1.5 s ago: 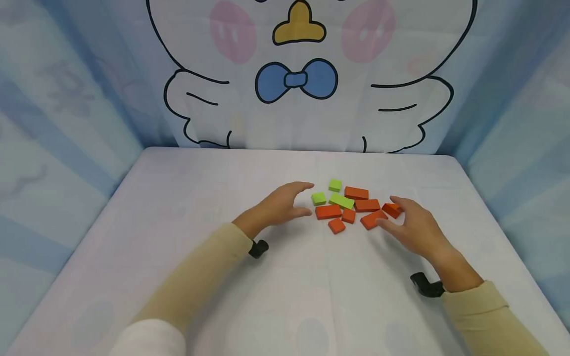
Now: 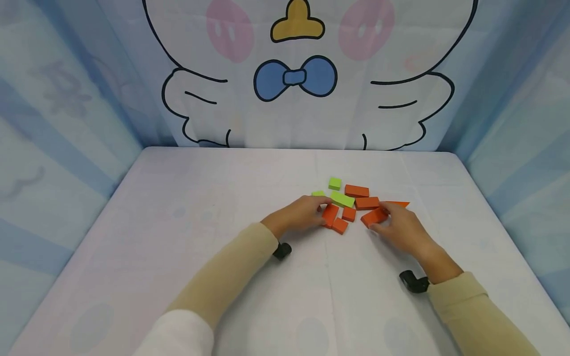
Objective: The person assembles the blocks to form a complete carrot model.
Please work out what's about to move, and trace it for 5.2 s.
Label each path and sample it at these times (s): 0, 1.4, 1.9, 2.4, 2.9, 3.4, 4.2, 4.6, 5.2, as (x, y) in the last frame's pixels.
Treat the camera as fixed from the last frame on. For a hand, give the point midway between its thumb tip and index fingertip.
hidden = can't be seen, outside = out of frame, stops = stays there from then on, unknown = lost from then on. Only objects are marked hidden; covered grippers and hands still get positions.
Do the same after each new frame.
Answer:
orange rectangular block: (330, 215) (325, 246) (346, 251) (348, 243) (349, 247) (344, 247) (337, 249) stops
orange rectangular block: (374, 218) (363, 222) (365, 228) (370, 238) (366, 246) (358, 248) (351, 249) stops
left hand: (331, 212) (329, 242) (349, 249) (350, 241) (348, 243) (344, 244) (337, 245) stops
right hand: (374, 215) (363, 219) (367, 226) (370, 235) (367, 242) (358, 244) (353, 242) (364, 214) (368, 218)

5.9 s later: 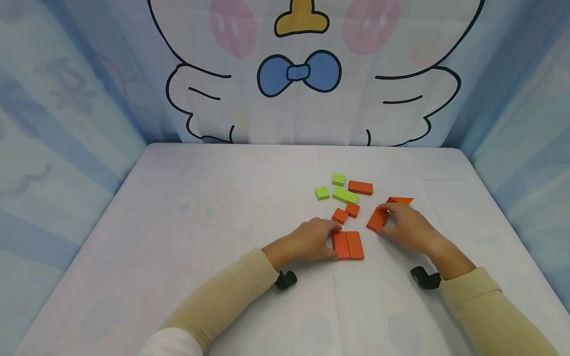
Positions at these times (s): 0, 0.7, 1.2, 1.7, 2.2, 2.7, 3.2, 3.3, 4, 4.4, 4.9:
orange rectangular block: (378, 220) (373, 238) (375, 243) (379, 245) (379, 245) (379, 246) (379, 245) (380, 245) hidden hidden (379, 245)
lime green rectangular block: (346, 196) (346, 196) (346, 196) (346, 196) (346, 196) (346, 196) (346, 196) (346, 196) (347, 196) (347, 197) (362, 214)
left hand: (341, 242) (344, 241) (347, 241) (351, 243) (350, 243) (350, 243) (352, 238) (351, 224) (343, 190) (342, 193) (354, 211)
right hand: (379, 218) (373, 235) (374, 241) stops

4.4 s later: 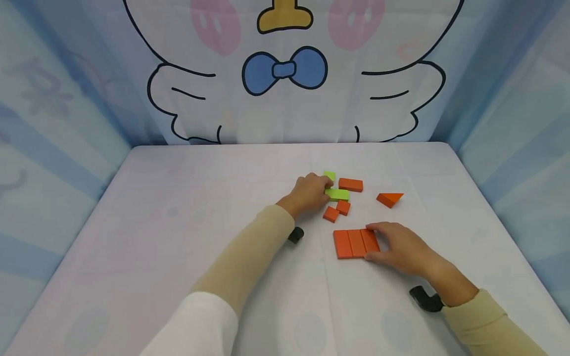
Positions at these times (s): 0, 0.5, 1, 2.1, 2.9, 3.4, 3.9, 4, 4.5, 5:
lime green rectangular block: (337, 195) (352, 212) (346, 219) (347, 219) (350, 222) stops
small orange square block: (330, 215) hidden hidden (329, 199) stops
left hand: (332, 190) (344, 209) (340, 217) (341, 217) (342, 218) (346, 220) (347, 225) stops

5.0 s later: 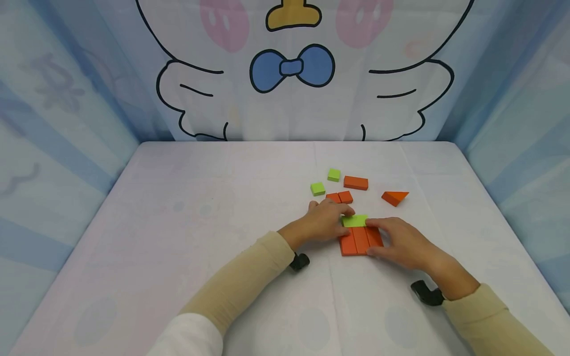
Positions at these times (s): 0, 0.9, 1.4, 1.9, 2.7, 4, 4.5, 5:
small lime green square block: (318, 189) (318, 189) (315, 197) (315, 202) (332, 211) (336, 211) stops
left hand: (353, 224) (320, 186) (315, 193) (317, 200) (332, 211) stops

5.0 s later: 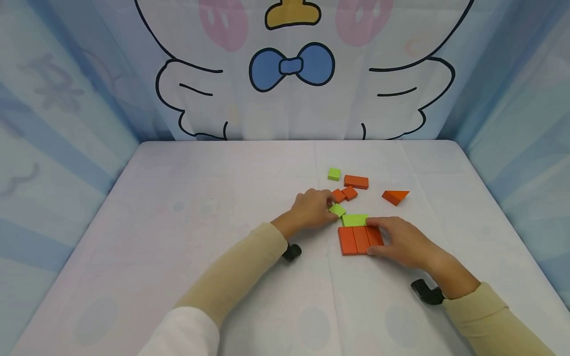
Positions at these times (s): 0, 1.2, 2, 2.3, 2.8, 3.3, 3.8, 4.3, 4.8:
small orange square block: (338, 196) (338, 196) (322, 194) (316, 194) (315, 204) (326, 234) (353, 262) (352, 263) (357, 262)
left hand: (337, 209) (339, 192) (321, 191) (317, 192) (316, 202) (327, 233) (351, 262) (353, 260) (358, 258)

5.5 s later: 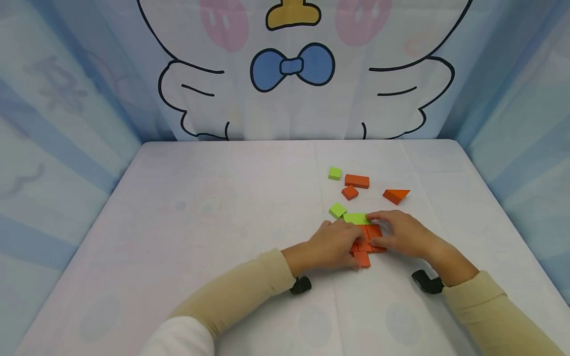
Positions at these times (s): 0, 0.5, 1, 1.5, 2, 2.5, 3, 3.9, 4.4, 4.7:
small orange square block: (350, 192) (350, 192) (350, 192) (350, 192) (349, 192) (348, 193) (350, 194) (375, 236) (378, 255) (377, 258)
left hand: (362, 255) (361, 244) (346, 223) stops
right hand: (369, 228) (368, 228) (368, 229) (364, 209) (351, 192) (351, 192) (354, 194) (379, 237) (382, 256) (381, 260)

